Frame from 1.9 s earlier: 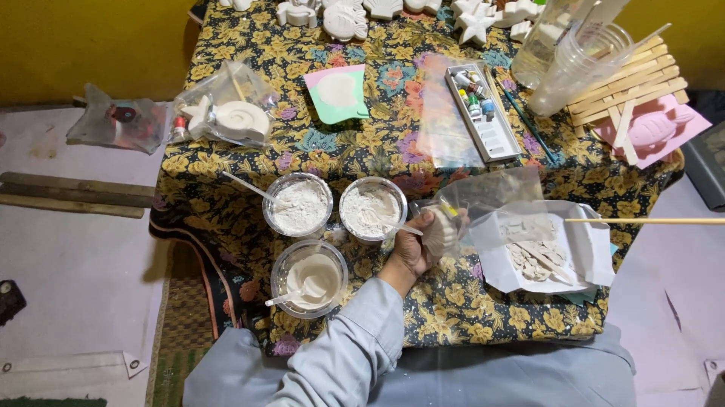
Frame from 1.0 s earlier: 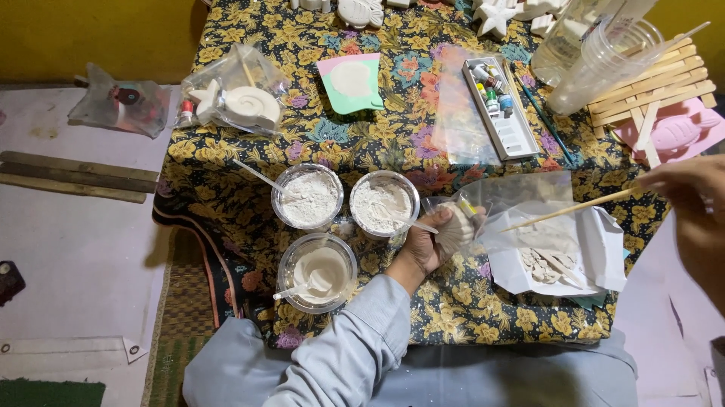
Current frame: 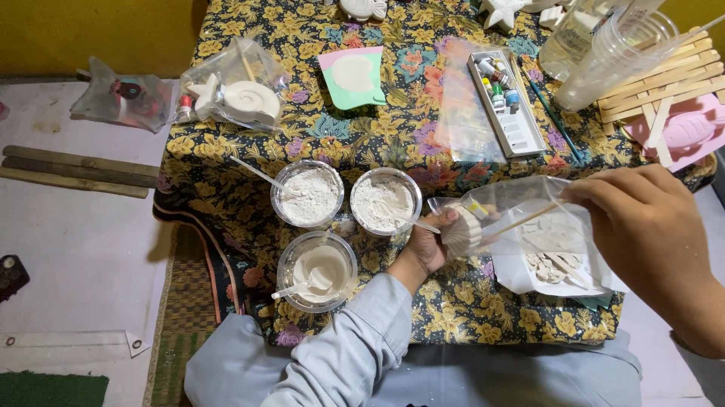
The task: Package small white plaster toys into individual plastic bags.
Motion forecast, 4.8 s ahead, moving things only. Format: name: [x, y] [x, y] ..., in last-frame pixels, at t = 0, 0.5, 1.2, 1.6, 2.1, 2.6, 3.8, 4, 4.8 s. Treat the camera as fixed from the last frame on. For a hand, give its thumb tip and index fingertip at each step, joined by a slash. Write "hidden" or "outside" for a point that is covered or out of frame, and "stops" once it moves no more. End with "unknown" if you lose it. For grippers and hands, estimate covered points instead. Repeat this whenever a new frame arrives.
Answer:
clear plastic bag with plaster shell and paint tube: [494, 217] [490, 217] [496, 216] [496, 215] [501, 215] [500, 216] [522, 212] [523, 209] [520, 217]
thin wooden stick: [521, 222] [502, 219] [501, 220] [503, 220] [523, 213] [522, 216] [534, 199] [530, 199] [514, 203]
left hand: [458, 214]/[487, 208] [453, 213]/[483, 206] [447, 209]/[478, 196] [447, 211]/[479, 202] [451, 213]/[482, 205] [450, 215]/[482, 201] [471, 227]/[475, 211] [472, 228]/[476, 208] [474, 239]/[475, 219]
right hand: [581, 188]/[569, 193] [546, 190]/[535, 187] [598, 201]/[598, 176] [578, 210]/[543, 203] [592, 187]/[543, 175] [547, 248]/[544, 245] [555, 231]/[559, 179] [565, 222]/[550, 176] [562, 217]/[522, 180]

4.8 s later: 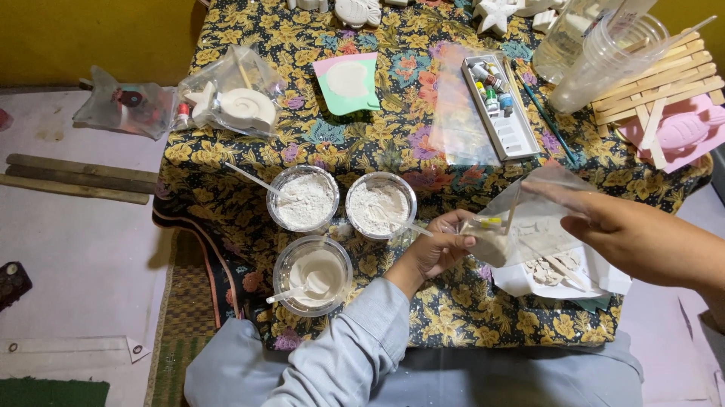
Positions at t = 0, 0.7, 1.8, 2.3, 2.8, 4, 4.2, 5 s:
clear plastic bag with plaster shell and paint tube: [519, 220] [473, 267] [463, 280] [448, 276] [443, 271] [434, 269] [446, 270] [454, 269]
left hand: [474, 243]/[475, 223] [449, 266]/[461, 255] [433, 277]/[432, 268] [421, 269]/[426, 266] [439, 285]/[430, 261] [425, 260]/[423, 261] [420, 261]/[425, 252] [430, 266]/[428, 254]
right hand: [560, 220]/[520, 184] [495, 268]/[461, 250] [487, 337]/[491, 243] [461, 292]/[455, 260] [452, 291]/[453, 243] [458, 261]/[449, 253] [476, 264]/[464, 258] [496, 258]/[485, 252]

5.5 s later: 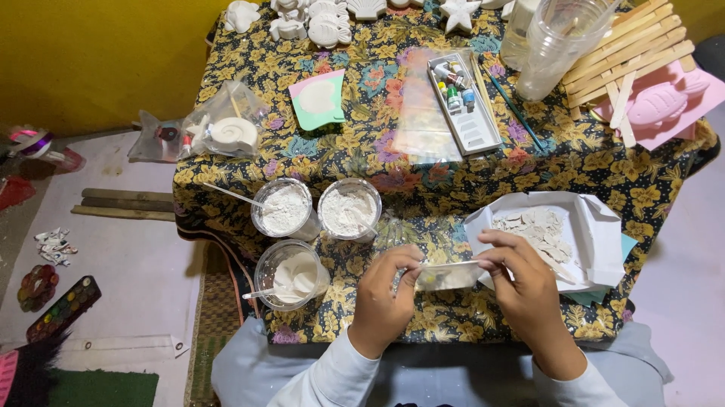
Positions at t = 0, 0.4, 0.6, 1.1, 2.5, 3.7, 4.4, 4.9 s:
clear plastic bag with plaster shell and paint tube: [447, 275] [451, 275] [457, 273] [454, 280] [434, 286] [437, 288] [443, 296] [433, 287]
left hand: [415, 269]/[417, 268] [436, 276]/[427, 261] [433, 274]/[431, 270] [431, 281]/[420, 281] [409, 276]/[400, 277] [417, 285]/[408, 282] [443, 300]/[431, 289] [438, 280]/[426, 267]
right hand: [488, 262]/[477, 259] [486, 255]/[478, 252] [486, 252]/[494, 240] [477, 266]/[462, 262] [456, 278]/[447, 275] [455, 275]/[447, 269] [452, 280]/[442, 270] [452, 295]/[444, 269]

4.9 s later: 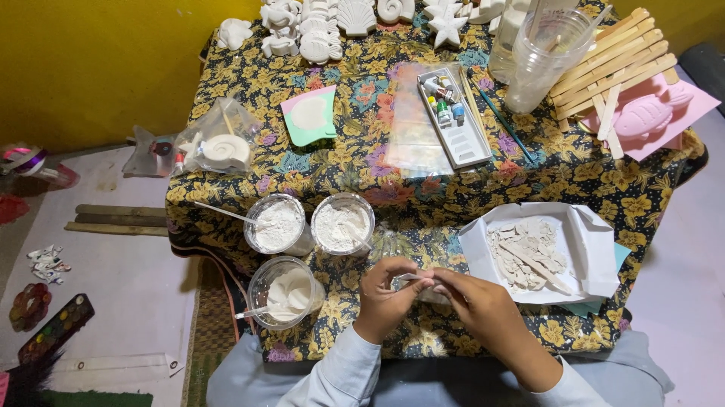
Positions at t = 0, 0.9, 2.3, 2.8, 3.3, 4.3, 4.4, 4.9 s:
clear plastic bag with plaster shell and paint tube: [425, 288] [413, 146] [266, 155] [251, 151] [259, 139] [253, 140] stops
thin wooden stick: hidden hidden [243, 131] [256, 132] [264, 118] [255, 119] stops
left hand: [429, 281]/[416, 269] [494, 302]/[500, 300] unknown
right hand: [444, 296]/[435, 271] [444, 118]/[444, 120] [279, 134]/[285, 128] [272, 164]/[261, 130] [271, 172]/[271, 132] [418, 121]/[420, 122] [419, 118]/[421, 118] [424, 100]/[428, 95]

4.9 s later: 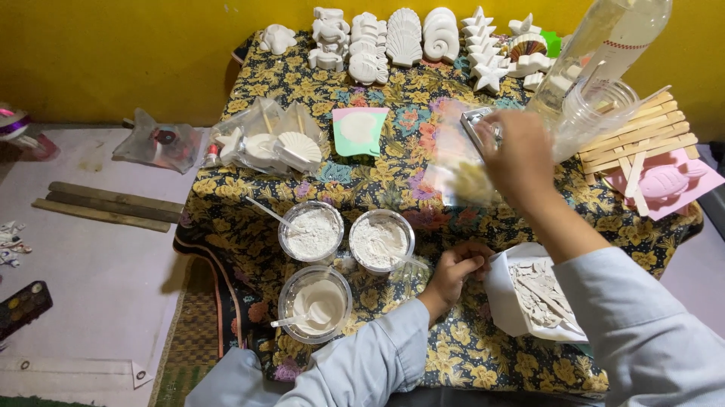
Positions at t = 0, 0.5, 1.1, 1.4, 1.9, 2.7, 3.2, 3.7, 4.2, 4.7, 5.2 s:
clear plastic bag: [459, 164] [457, 142] [489, 158] [485, 271] [478, 317] [477, 311] [476, 309] [474, 308] [484, 322] [488, 328] [499, 320]
white plaster fish: [367, 69] [367, 69] [367, 69] [367, 69] [367, 69] [367, 69] [355, 66] [387, 64] [538, 287] [582, 264] [565, 267]
tray of paint tubes: [489, 138] [489, 138] [501, 152] [505, 165] stops
left hand: [482, 259]/[491, 253] [483, 259]/[492, 252] [457, 239]/[486, 238] [469, 238]/[504, 245] [494, 269]/[489, 251] [493, 282]/[489, 270] [490, 278]/[479, 278] [505, 282]/[498, 268] [511, 281]/[510, 264] [517, 296]/[519, 276] [514, 291]/[517, 266]
right hand: [474, 131]/[476, 127] [461, 153]/[461, 158] [523, 175]/[518, 180] [485, 334]/[477, 318] [487, 337]/[483, 311] [381, 84]/[367, 61] [364, 79]/[362, 63] [388, 74]/[390, 74] [546, 294]/[534, 273] [584, 277]/[594, 250] [572, 276]/[581, 253]

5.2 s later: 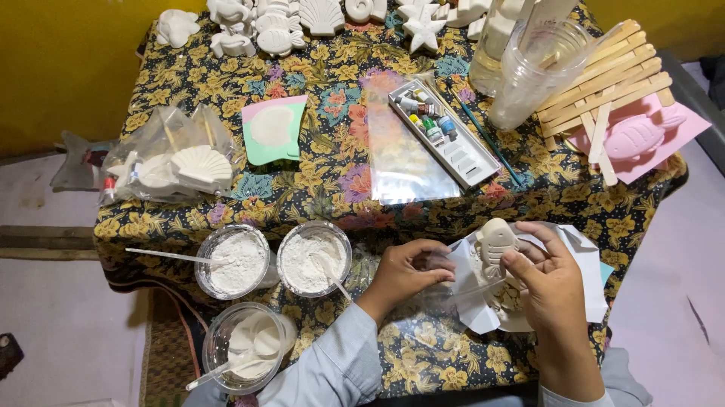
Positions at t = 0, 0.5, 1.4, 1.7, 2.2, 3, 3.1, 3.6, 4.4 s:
clear plastic bag: [436, 311] [428, 320] [424, 328] [426, 327] [431, 321] [436, 313] stops
white plaster fish: [496, 249] [494, 248] [487, 247] [476, 250] [470, 260] [465, 273] stops
left hand: [450, 279]/[451, 252] [447, 270]/[452, 248] [447, 274]/[450, 271] [445, 272]/[447, 271] [441, 265]/[442, 265] [447, 273]/[442, 242] [447, 271]/[444, 241] [451, 277]/[450, 236] [446, 268]/[447, 246]
right hand: [507, 254]/[518, 227] [504, 253]/[518, 223] [498, 255]/[507, 226] [485, 257]/[494, 229] [479, 266]/[484, 237] [471, 279]/[469, 257] [471, 278]/[469, 256] [470, 276]/[465, 260] [457, 292]/[457, 250]

